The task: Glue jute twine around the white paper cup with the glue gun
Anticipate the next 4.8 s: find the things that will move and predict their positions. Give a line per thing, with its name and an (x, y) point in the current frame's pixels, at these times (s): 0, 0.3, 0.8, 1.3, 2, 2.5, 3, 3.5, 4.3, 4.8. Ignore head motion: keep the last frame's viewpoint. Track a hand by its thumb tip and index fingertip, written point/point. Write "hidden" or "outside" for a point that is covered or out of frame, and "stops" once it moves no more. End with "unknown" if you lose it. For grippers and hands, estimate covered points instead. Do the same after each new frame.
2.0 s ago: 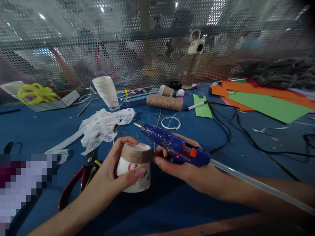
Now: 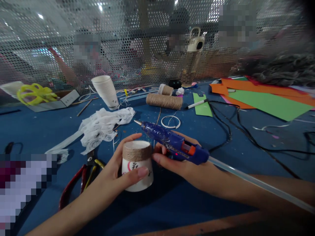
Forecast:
white paper cup with twine band: (137, 166) (138, 165) (138, 167) (138, 164) (135, 157) (133, 155) (130, 152) stops
blue hot glue gun: (173, 142) (174, 142) (174, 145) (175, 144) (180, 143) (185, 144) (185, 147) (189, 158) (193, 162) (193, 162)
jute twine strand: (154, 149) (154, 150) (154, 151) (155, 150) (155, 158) (155, 160) (153, 157) (152, 162) (152, 164) (153, 165)
left hand: (151, 161)/(140, 136) (146, 159)/(137, 138) (147, 163)/(139, 146) (151, 161)/(140, 133) (139, 149)/(137, 136) (141, 153)/(140, 136) (136, 146)/(136, 134) (134, 147)/(134, 133) (135, 151)/(132, 132) (137, 151)/(132, 133)
right hand: (153, 165)/(163, 154) (153, 162)/(162, 153) (154, 164)/(164, 157) (154, 162)/(162, 154) (155, 160)/(169, 156) (162, 152)/(174, 164) (161, 159)/(174, 169) (169, 161)/(179, 171) (174, 164)/(183, 171) (175, 164)/(185, 170)

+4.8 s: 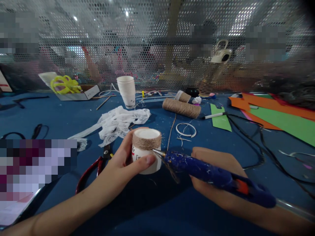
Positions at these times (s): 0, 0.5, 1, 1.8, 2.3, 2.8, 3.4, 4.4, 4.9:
jute twine strand: (170, 169) (171, 169) (170, 168) (168, 168) (168, 169) (166, 169) (166, 170) (164, 171) (163, 170)
left hand: (157, 152)/(151, 133) (156, 150)/(150, 134) (155, 150)/(152, 132) (155, 153)/(151, 134) (155, 156)/(150, 133) (154, 154)/(146, 130) (153, 154)/(147, 131) (154, 155)/(149, 132) (151, 154)/(146, 130)

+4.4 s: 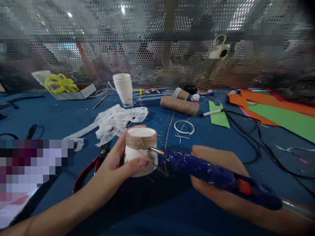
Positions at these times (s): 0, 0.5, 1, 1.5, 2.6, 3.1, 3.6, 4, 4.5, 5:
blue hot glue gun: (214, 175) (216, 173) (214, 176) (214, 174) (214, 175) (214, 174) (218, 170) (211, 160) (197, 166) (205, 162)
jute twine strand: (161, 169) (160, 169) (161, 172) (160, 172) (161, 172) (162, 171) (162, 168) (164, 168) (164, 167) (165, 162)
left hand: (150, 154)/(146, 131) (148, 153)/(143, 128) (150, 156)/(146, 131) (146, 158)/(143, 129) (149, 157)/(144, 126) (151, 158)/(146, 129) (148, 156)/(144, 128) (157, 154)/(147, 132) (160, 153)/(150, 132) (158, 155)/(146, 129)
right hand: (190, 171)/(206, 180) (191, 168)/(206, 179) (191, 171)/(206, 181) (190, 170)/(207, 180) (190, 171)/(207, 179) (189, 172)/(208, 182) (193, 164)/(211, 177) (175, 174)/(187, 169) (168, 173)/(173, 170) (171, 169)/(178, 168)

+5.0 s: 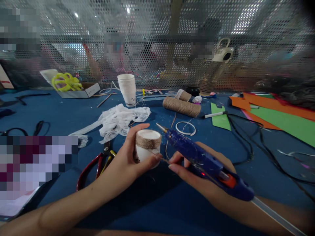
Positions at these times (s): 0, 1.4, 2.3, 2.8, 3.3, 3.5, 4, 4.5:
white paper cup with twine band: (148, 149) (149, 156) (150, 159) (149, 159) (148, 159) (148, 159) (150, 163) (151, 164)
blue hot glue gun: (205, 162) (203, 146) (203, 145) (205, 145) (210, 145) (205, 145) (203, 147) (201, 147)
left hand: (159, 154)/(148, 129) (162, 158)/(151, 139) (165, 163)/(154, 142) (163, 162)/(149, 142) (161, 160)/(148, 143) (162, 162)/(148, 143) (167, 168)/(152, 145) (168, 170)/(152, 146)
right hand: (172, 167)/(179, 167) (172, 155)/(186, 160) (172, 154)/(184, 161) (173, 153)/(186, 160) (175, 153)/(189, 161) (174, 154)/(187, 163) (172, 156)/(183, 163) (171, 158)/(182, 161)

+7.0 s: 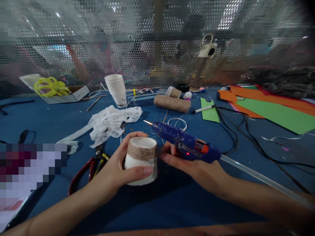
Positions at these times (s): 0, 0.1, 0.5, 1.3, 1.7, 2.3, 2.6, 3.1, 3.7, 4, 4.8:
white paper cup with twine band: (141, 161) (141, 159) (145, 156) (140, 149) (141, 152) (136, 152) (135, 152) (135, 150) (136, 149) (136, 148) (136, 146)
blue hot glue gun: (184, 141) (184, 141) (189, 138) (190, 148) (202, 141) (206, 156) (205, 158) (205, 163) (205, 165) stops
jute twine strand: (159, 155) (159, 154) (162, 150) (160, 148) (163, 148) (162, 137) stops
left hand: (156, 167)/(144, 139) (156, 166)/(145, 137) (155, 157)/(147, 133) (151, 148)/(147, 135) (145, 147)/(148, 136) (139, 148)/(141, 128) (139, 148)/(141, 128) (140, 148)/(140, 129) (142, 147)/(139, 128) (143, 148)/(139, 129) (142, 146)/(135, 126)
right hand: (161, 154)/(172, 157) (162, 154)/(172, 157) (163, 151)/(176, 158) (163, 162)/(171, 153) (175, 151)/(182, 155) (177, 158)/(192, 165) (178, 160)/(194, 166) (181, 165)/(196, 170) (180, 167)/(193, 171) (180, 166)/(193, 170) (183, 161)/(193, 167)

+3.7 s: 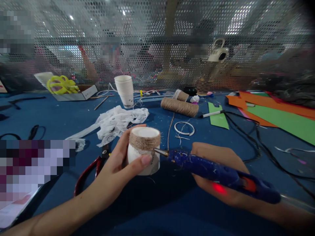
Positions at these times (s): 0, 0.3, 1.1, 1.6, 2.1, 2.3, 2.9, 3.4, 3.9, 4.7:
left hand: (151, 150)/(147, 130) (152, 151)/(147, 130) (150, 149)/(143, 127) (150, 148)/(140, 126) (149, 148)/(140, 126) (148, 148)/(140, 125) (145, 149)/(140, 127) (145, 149)/(142, 128) (144, 149)/(139, 126) (151, 153)/(145, 129)
right hand: (189, 173)/(204, 179) (189, 172)/(204, 177) (192, 167)/(204, 174) (193, 168)/(205, 175) (193, 166)/(207, 173) (193, 166)/(205, 174) (194, 167)/(205, 174) (191, 171)/(204, 176) stops

